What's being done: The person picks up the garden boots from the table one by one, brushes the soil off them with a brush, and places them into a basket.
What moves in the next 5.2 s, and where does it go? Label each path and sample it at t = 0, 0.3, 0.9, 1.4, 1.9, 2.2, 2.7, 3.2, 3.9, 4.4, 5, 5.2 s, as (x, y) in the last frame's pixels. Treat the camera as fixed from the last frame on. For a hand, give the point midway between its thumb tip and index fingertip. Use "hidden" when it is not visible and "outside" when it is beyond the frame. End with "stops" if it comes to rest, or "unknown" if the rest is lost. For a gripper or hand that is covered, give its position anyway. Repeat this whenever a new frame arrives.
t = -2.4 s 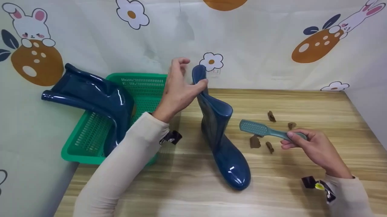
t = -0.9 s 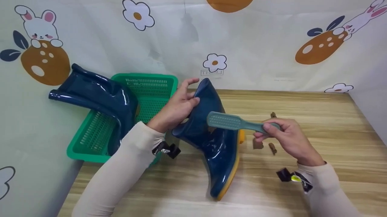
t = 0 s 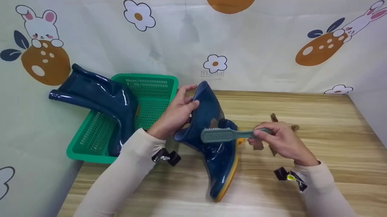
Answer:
teal long-handled scrub brush: (236, 134) (238, 128) (241, 126) (255, 113) (237, 131) (242, 127) (237, 131) (237, 137) (231, 132) (238, 129) (229, 130) (231, 137)
flat brown soil clump: hidden hidden hidden (208, 127) (207, 129) (208, 129) (208, 130) (207, 127) (204, 128) (202, 128) (201, 131) (199, 132)
small oblong brown soil clump: (214, 123) (211, 122) (210, 121) (261, 134) hidden hidden hidden hidden hidden hidden hidden hidden
left hand: (195, 94) (191, 96) (187, 97) (184, 98) (185, 100) (185, 100) (185, 101) (185, 100) (180, 102) (172, 104) stops
right hand: (253, 135) (253, 130) (257, 131) (267, 123) (251, 139) (256, 135) (252, 141) (255, 140) (241, 137) (250, 133) (241, 140) (246, 145)

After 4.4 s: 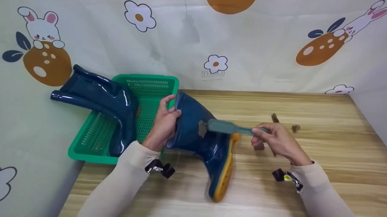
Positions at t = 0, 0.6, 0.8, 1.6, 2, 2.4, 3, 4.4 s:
teal long-handled scrub brush: (238, 129) (230, 130) (232, 137) (233, 136) (237, 131) (234, 136) (233, 131) (234, 138)
left hand: (173, 104) (173, 104) (173, 105) (174, 105) (179, 103) (180, 103) (180, 103) (185, 122)
right hand: (250, 133) (241, 141) (247, 145) (246, 145) (252, 139) (248, 140) (247, 139) (249, 144)

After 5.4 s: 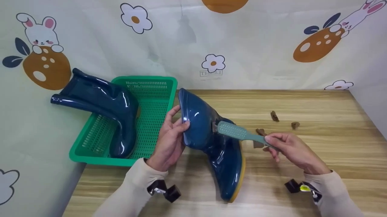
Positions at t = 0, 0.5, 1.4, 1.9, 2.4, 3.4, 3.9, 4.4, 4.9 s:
teal long-handled scrub brush: (247, 135) (246, 130) (253, 124) (258, 124) (250, 123) (244, 130) (255, 124) (252, 124) (246, 125)
flat brown soil clump: (215, 127) (215, 126) (218, 125) (216, 126) (217, 125) (216, 124) (223, 124) (220, 122) (218, 123)
right hand: (262, 144) (261, 138) (267, 134) (270, 133) (261, 128) (260, 132) (270, 129) (265, 128) (261, 127)

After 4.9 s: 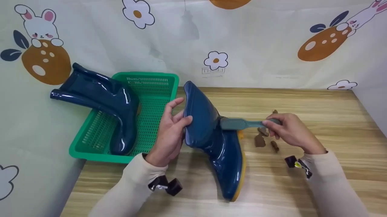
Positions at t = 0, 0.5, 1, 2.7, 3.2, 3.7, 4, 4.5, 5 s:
dark blue rubber boot with yellow sole: (219, 139) (220, 138) (220, 137) (147, 67) (136, 83) (146, 100) (162, 109) stops
teal long-handled scrub brush: (249, 124) (264, 114) (263, 124) (287, 135) (290, 136) (295, 138) (297, 139) (295, 137) hidden
flat brown soil clump: (220, 122) (226, 111) (220, 111) stops
left hand: (183, 109) (183, 108) (184, 106) (85, 6) (90, 32) (121, 63) (135, 66) (164, 91) unknown
right hand: (263, 127) (274, 120) (275, 129) (303, 141) (308, 142) (313, 144) (316, 146) (310, 143) unknown

